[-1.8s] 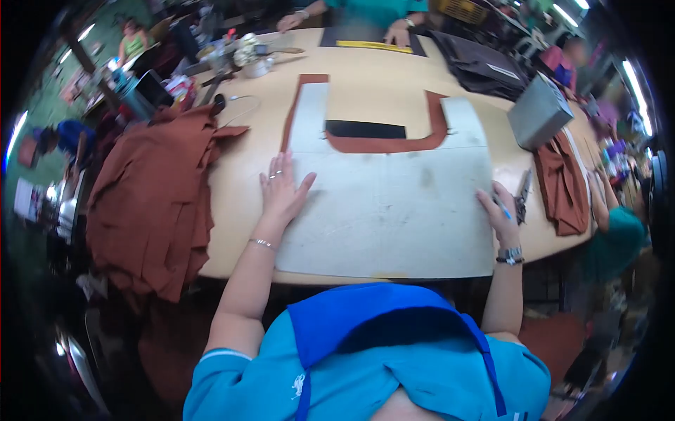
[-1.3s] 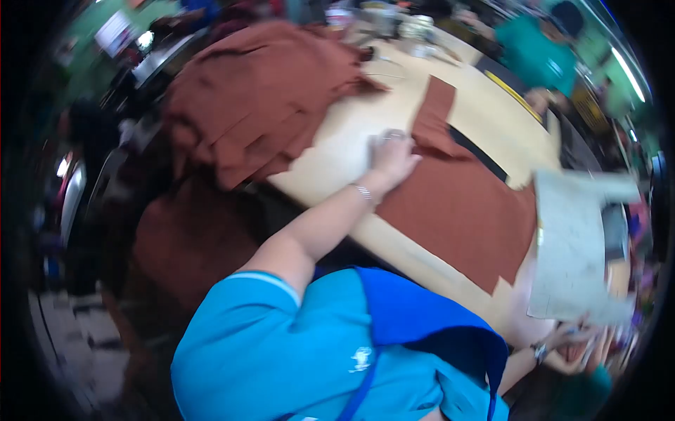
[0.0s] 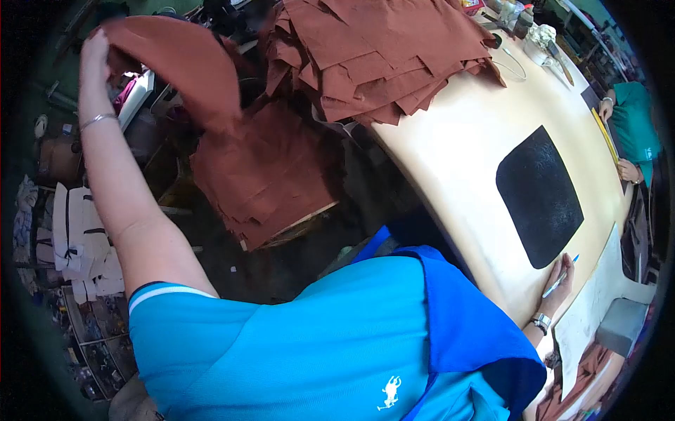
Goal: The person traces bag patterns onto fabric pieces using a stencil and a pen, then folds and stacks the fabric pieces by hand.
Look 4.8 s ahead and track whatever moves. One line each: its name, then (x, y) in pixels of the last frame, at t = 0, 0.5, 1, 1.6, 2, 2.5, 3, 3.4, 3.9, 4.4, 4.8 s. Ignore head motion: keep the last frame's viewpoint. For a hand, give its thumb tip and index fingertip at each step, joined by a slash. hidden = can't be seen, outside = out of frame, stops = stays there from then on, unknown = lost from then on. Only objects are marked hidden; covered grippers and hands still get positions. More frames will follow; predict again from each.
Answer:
pale gray bag stencil: (593, 305) (593, 305) (593, 305) (593, 305) (593, 305) (593, 305) (593, 305) (593, 305) (593, 305) (596, 309) (611, 293)
blue ballpoint pen: (560, 278) (560, 277) (558, 278) (560, 277) (577, 254) (601, 348) hidden (631, 296) (542, 324) (563, 366) (592, 347)
rust-brown fabric piece: (190, 63) (248, 136) (382, 178) stops
rust-brown fabric piece: (380, 37) (380, 37) (380, 37) (395, 30) (467, 58) (528, 256) (625, 165) (630, 178) (538, 225) (534, 236) (534, 236)
left hand: (105, 30)/(112, 32) (189, 152)/(171, 157) (304, 156)/(283, 141) (362, 23)/(376, 14) (551, 155)/(561, 152) (511, 188)/(527, 195) (612, 62)/(611, 63) (598, 124)/(600, 121) (484, 195)/(491, 195) (474, 224)/(483, 199) (478, 276)/(505, 255)
right hand: (560, 262)/(565, 256) (560, 262)/(565, 257) (561, 263)/(566, 257) (561, 264)/(568, 258) (550, 240)/(591, 227) (598, 326)/(608, 316) unknown

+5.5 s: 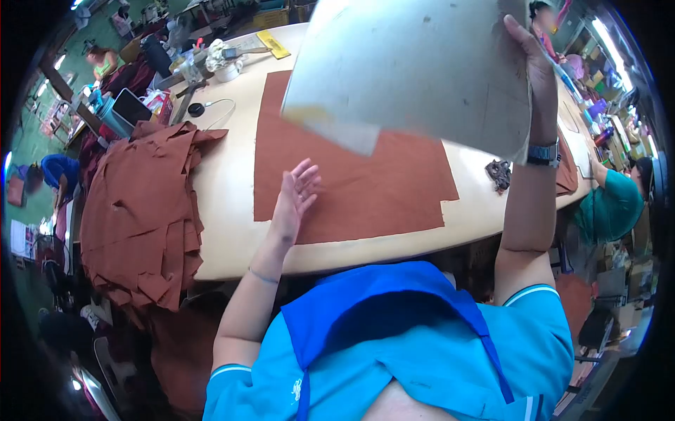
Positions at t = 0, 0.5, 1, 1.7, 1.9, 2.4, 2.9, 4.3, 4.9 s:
pale gray bag stencil: (411, 63) (365, 145) (358, 176) (355, 179) (356, 175) (358, 174) (360, 173) (359, 184) (359, 184)
blue ballpoint pen: (559, 72) (498, 135) (460, 169) (455, 163) (460, 166) (463, 169) (464, 171) (378, 122) (379, 115)
left hand: (294, 175)/(313, 163) (262, 170)/(261, 163) (265, 194)/(254, 183) (264, 193)/(252, 180) (260, 191)/(252, 179) (262, 192)/(254, 180) (263, 192)/(255, 182) (336, 143)/(333, 130) (326, 155)/(315, 135)
right hand: (512, 25)/(495, 16) (468, 121)/(462, 107) (438, 168)/(447, 153) (436, 167)/(446, 153) (441, 168)/(448, 156) (443, 167)/(447, 155) (444, 166)/(448, 154) (358, 124)/(361, 125) (359, 117)/(360, 115)

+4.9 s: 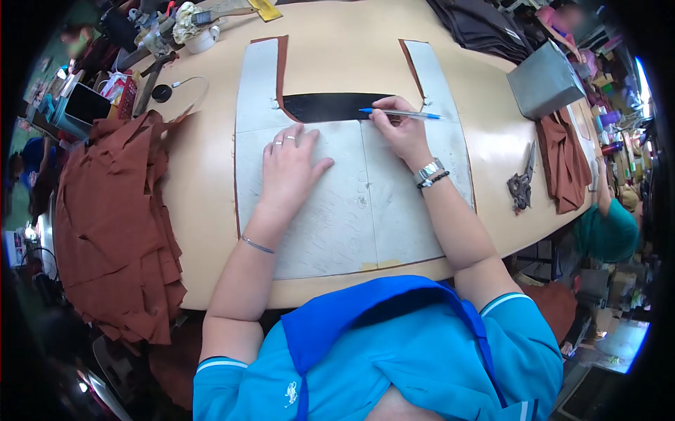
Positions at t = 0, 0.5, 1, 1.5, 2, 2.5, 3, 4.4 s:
pale gray bag stencil: (366, 187) (366, 187) (366, 187) (366, 187) (366, 187) (366, 187) (366, 187) (523, 139)
blue ballpoint pen: (400, 113) (314, 89) (309, 95) (382, 82) (461, 108) (458, 109) (490, 123) (537, 194)
left hand: (327, 162)/(314, 134) (328, 162)/(299, 125) (327, 162)/(295, 122) (326, 164)/(299, 128) unknown
right hand: (374, 113)/(375, 109) (294, 96)/(297, 97) (291, 102)/(294, 103) (355, 83)/(355, 80) (442, 104)/(441, 105) (438, 105)/(438, 107) (473, 107)/(467, 107) (532, 176)/(546, 163)

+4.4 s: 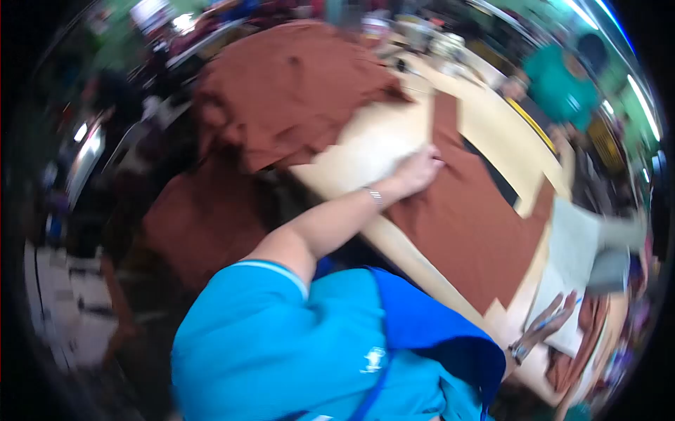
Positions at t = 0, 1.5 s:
pale gray bag stencil: (572, 263) (556, 216)
rust-brown fabric piece: (469, 226) (198, 210)
left hand: (439, 162)/(433, 158) (140, 213)/(132, 217)
right hand: (561, 297)/(575, 296) (533, 368)/(489, 414)

